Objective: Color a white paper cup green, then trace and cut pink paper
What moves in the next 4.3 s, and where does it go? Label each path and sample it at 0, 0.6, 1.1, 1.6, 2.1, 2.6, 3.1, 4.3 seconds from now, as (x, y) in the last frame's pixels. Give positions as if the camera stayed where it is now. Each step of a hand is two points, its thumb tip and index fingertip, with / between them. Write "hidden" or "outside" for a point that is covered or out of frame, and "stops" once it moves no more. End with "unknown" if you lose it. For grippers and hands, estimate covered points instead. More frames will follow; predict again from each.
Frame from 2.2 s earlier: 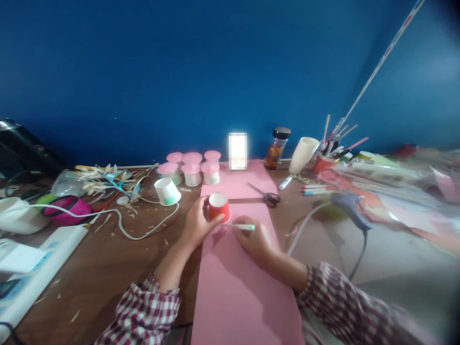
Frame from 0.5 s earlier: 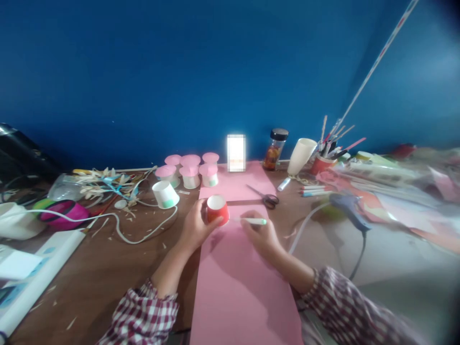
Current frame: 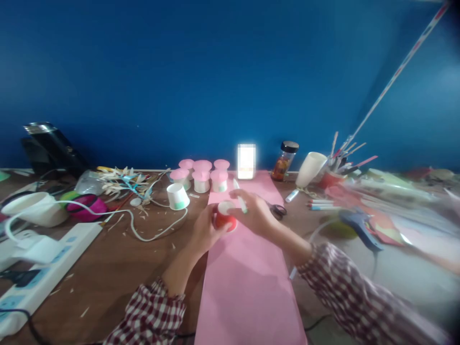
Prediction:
white marker with green end: (240, 196) (233, 199) (232, 199) (233, 200) (233, 200) (237, 200) (238, 251) (227, 248)
left hand: (229, 223)/(222, 207) (229, 227)/(215, 203) (258, 287)/(256, 273) (225, 242)/(224, 233) (223, 227)/(221, 206) (223, 227)/(226, 210) stops
right hand: (232, 209)/(231, 196) (228, 210)/(224, 198) (226, 210)/(224, 199) (226, 210)/(224, 198) (225, 210)/(224, 198) (230, 209)/(227, 193) (231, 250)/(226, 246) (225, 245)/(218, 238)

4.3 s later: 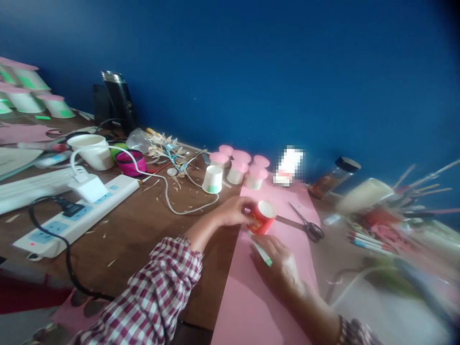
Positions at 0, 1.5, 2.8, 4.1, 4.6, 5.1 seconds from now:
red paper cup: (262, 218) (262, 217) (263, 217) (269, 222) stops
white marker with green end: (262, 252) (274, 254) (322, 231) (281, 201) stops
left hand: (260, 227)/(263, 212) (260, 227)/(262, 210) (261, 226)/(266, 209) (221, 297)/(223, 277) outside (271, 237)/(254, 218)
right hand: (258, 248)/(253, 238) (268, 248)/(265, 248) (300, 230)/(301, 218) (277, 214)/(275, 207) (274, 210)/(274, 210) (282, 216)/(272, 205)

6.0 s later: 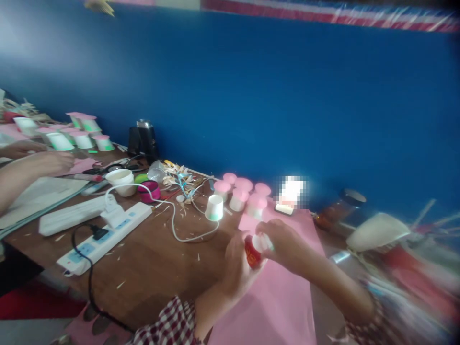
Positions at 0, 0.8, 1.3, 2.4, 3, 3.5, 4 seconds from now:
white marker with green end: (267, 241) (268, 241) (268, 242) (270, 242) (270, 242) (277, 230) (263, 220)

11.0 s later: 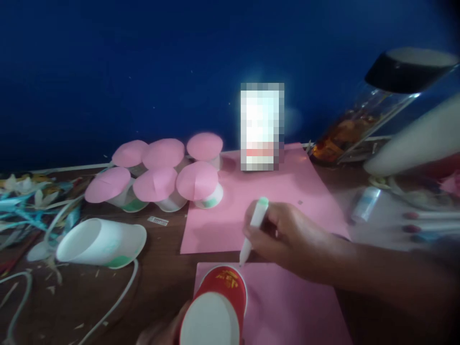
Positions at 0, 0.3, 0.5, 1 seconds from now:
red paper cup: hidden hidden (210, 332) outside
white marker with green end: (254, 230) (280, 237) (254, 291) (242, 337)
right hand: (252, 231)/(265, 245) (256, 241)/(243, 233) outside/(220, 304) outside

